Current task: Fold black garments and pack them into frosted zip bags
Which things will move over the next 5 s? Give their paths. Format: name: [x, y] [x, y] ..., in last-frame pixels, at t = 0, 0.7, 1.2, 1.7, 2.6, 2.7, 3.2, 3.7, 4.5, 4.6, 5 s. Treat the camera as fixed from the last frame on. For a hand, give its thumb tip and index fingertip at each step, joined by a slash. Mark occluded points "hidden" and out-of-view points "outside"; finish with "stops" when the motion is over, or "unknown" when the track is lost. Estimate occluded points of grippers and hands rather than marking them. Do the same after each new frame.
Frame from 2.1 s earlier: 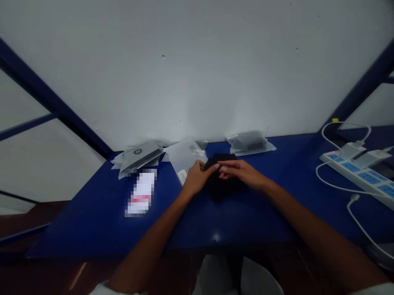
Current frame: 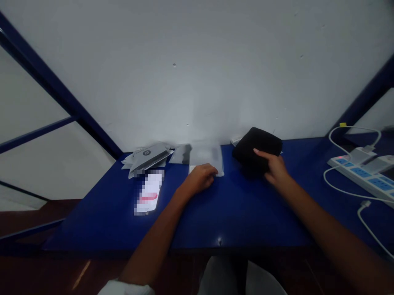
black garment with white lettering: [257, 150] [259, 147] [222, 196] [227, 178] [224, 179] [225, 178] [229, 172] [242, 164] [241, 161] [243, 160] [251, 157]
frosted zip bag: [206, 159] [228, 167] [221, 155] [217, 152] [212, 155] [210, 154] [214, 151] [224, 144] [227, 138] [230, 138] [227, 154]
left hand: [209, 176]/[216, 176] [216, 180]/[218, 181] [211, 167]/[216, 167] [214, 170]/[219, 161] [214, 167]/[221, 162] [212, 167]/[222, 163] [216, 168]/[227, 167] [221, 169]/[215, 156] [219, 171]/[218, 174] [220, 170]/[219, 174] [235, 184]/[233, 187]
right hand: [252, 150]/[257, 145] [254, 151]/[261, 142] [228, 199]/[220, 199] [233, 180]/[219, 176] [230, 184]/[220, 171] [230, 181]/[220, 169] [237, 172]/[224, 158] [235, 169]/[235, 157] [234, 162]/[237, 149] [234, 163]/[239, 149] [237, 160]/[241, 156]

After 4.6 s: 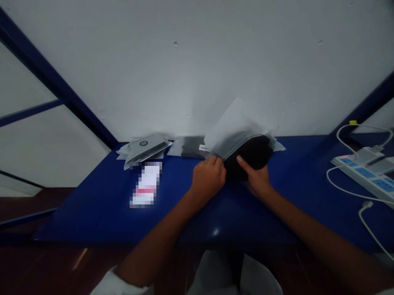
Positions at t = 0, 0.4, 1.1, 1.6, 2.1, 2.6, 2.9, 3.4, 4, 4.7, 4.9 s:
black garment with white lettering: [246, 155] [255, 152] [243, 153] [233, 163] [241, 155] [253, 146] [253, 149] [247, 147] [244, 158] [236, 173] [235, 184]
frosted zip bag: [234, 131] [230, 148] [229, 152] [235, 148] [242, 153] [255, 145] [255, 149] [248, 147] [239, 156] [236, 173] [235, 185]
left hand: [222, 165]/[220, 169] [237, 180]/[234, 182] [244, 186]/[241, 191] [221, 152]/[217, 167] [239, 168]/[236, 182] [238, 165]/[237, 176] [240, 169]/[235, 181] [248, 188]/[240, 191] [225, 167]/[227, 167] [216, 155]/[211, 159] [213, 160]/[209, 166]
right hand: [237, 158]/[243, 143] [240, 155]/[244, 151] [240, 161]/[238, 151] [244, 169]/[229, 156] [238, 160]/[235, 149] [257, 143]/[245, 142] [258, 145]/[246, 144] [251, 148]/[248, 143] [247, 160]/[241, 149] [245, 163]/[243, 157] [244, 170]/[242, 161]

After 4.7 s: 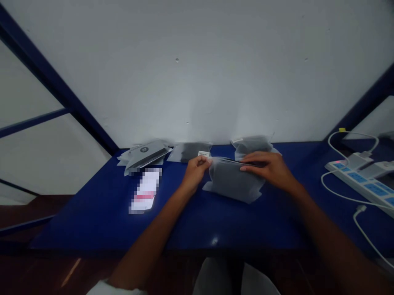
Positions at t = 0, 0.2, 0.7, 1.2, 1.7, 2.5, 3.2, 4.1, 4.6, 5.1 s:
black garment with white lettering: [234, 179] [233, 190] [227, 198] [242, 214] [240, 206] [236, 199] [234, 193] [231, 197] [222, 182] [217, 175]
frosted zip bag: [234, 179] [233, 190] [229, 199] [244, 216] [242, 207] [237, 200] [235, 195] [233, 198] [223, 183] [219, 176]
left hand: [214, 161]/[210, 165] [212, 166]/[208, 171] [210, 169]/[208, 175] [230, 174]/[230, 178] [221, 169]/[223, 172] [216, 161]/[216, 167] [220, 162]/[219, 168] [225, 165]/[220, 172] [208, 154]/[205, 162] [199, 151]/[196, 160]
right hand: [242, 169]/[240, 163] [241, 175]/[240, 167] [241, 197]/[231, 184] [231, 174]/[230, 176] [231, 180]/[236, 182] [240, 182]/[236, 177] [234, 181]/[231, 180] [232, 177]/[233, 178] [241, 175]/[242, 178] [244, 175]/[232, 166]

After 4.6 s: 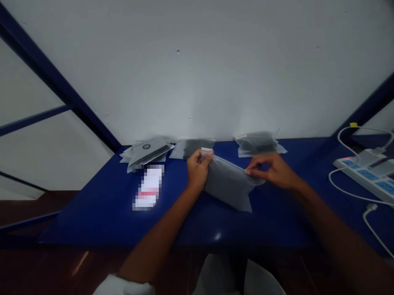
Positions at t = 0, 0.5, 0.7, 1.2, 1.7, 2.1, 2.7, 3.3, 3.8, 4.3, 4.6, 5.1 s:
black garment with white lettering: [229, 180] [225, 172] [223, 171] [261, 147] [266, 155] [289, 158] stops
frosted zip bag: [230, 181] [227, 173] [225, 171] [261, 147] [267, 155] [289, 158] stops
black garment: [197, 147] [197, 147] [197, 147] [197, 147] [197, 145] [229, 149] [230, 162] [227, 159] [224, 157] [223, 155] [228, 166] [230, 166]
frosted zip bag: [193, 147] [193, 147] [193, 147] [193, 147] [197, 145] [227, 149] [230, 162] [234, 166] [225, 157] [224, 155] [226, 161] [227, 160]
left hand: [212, 151]/[208, 158] [203, 148]/[200, 157] [201, 150]/[199, 159] [197, 165]/[201, 147] [195, 150]/[200, 144] [213, 155]/[209, 141] [215, 164]/[215, 160] [224, 170]/[229, 169] [199, 157]/[203, 158] [197, 155]/[200, 158] [210, 163]/[213, 164] [210, 163]/[214, 164]
right hand: [246, 172]/[247, 175] [250, 172]/[237, 162] [248, 179]/[232, 164] [276, 144]/[283, 146] [279, 142]/[293, 129] [243, 162]/[243, 152] [250, 157]/[249, 157] [232, 168]/[228, 167] [252, 156]/[250, 156] [258, 155]/[255, 154] [248, 162]/[244, 161] [241, 169]/[239, 159]

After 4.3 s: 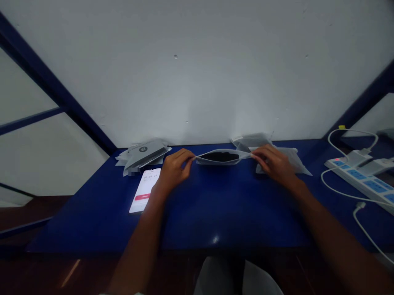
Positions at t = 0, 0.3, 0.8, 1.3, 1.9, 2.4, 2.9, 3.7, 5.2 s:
black garment: [219, 157] [225, 168] [227, 168] [231, 171] [229, 170] [234, 173] [227, 198] [220, 202] [202, 205]
frosted zip bag: [220, 157] [223, 163] [224, 163] [222, 165] [221, 165] [227, 163] [231, 163] [231, 165] [226, 167]
left hand: [194, 158]/[197, 160] [207, 165]/[210, 166] [207, 166]/[210, 167] [213, 172]/[217, 174] [214, 174]/[215, 174] [213, 173]/[212, 177] [204, 171]/[206, 175] [202, 170]/[204, 169] [178, 183]/[184, 189]
right hand: [253, 157]/[250, 156] [244, 164]/[240, 163] [237, 171]/[235, 161] [230, 180]/[224, 166] [230, 173]/[227, 174] [242, 171]/[237, 170] [234, 200]/[227, 201] [218, 221]/[211, 192] [216, 200]/[211, 177]

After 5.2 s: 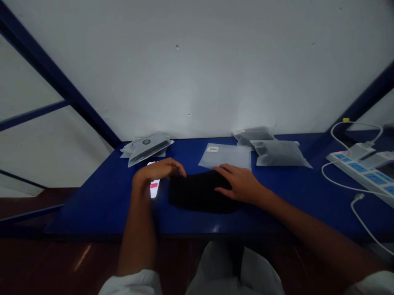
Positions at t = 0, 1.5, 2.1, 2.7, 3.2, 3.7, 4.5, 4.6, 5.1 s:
black garment: [203, 192] [235, 199] [233, 199] [227, 203] [232, 170] [242, 184] [236, 171] [236, 171] [240, 176]
frosted zip bag: [226, 157] [226, 157] [226, 157] [226, 157] [226, 157] [227, 156] [222, 143] [221, 143] [213, 142]
left hand: [180, 173]/[185, 179] [220, 169]/[215, 164] [221, 190]/[211, 179] [223, 180]/[213, 170] [216, 156]/[206, 154] [210, 167]/[212, 167] [211, 160]/[213, 162] [212, 158]/[213, 161] [220, 167]/[224, 166]
right hand: [216, 190]/[212, 169] [258, 190]/[256, 181] [241, 174]/[242, 171] [234, 189]/[229, 179] [233, 173]/[230, 160] [239, 179]/[238, 174] [234, 164]/[234, 159] [234, 163]/[234, 157] [232, 167]/[230, 149]

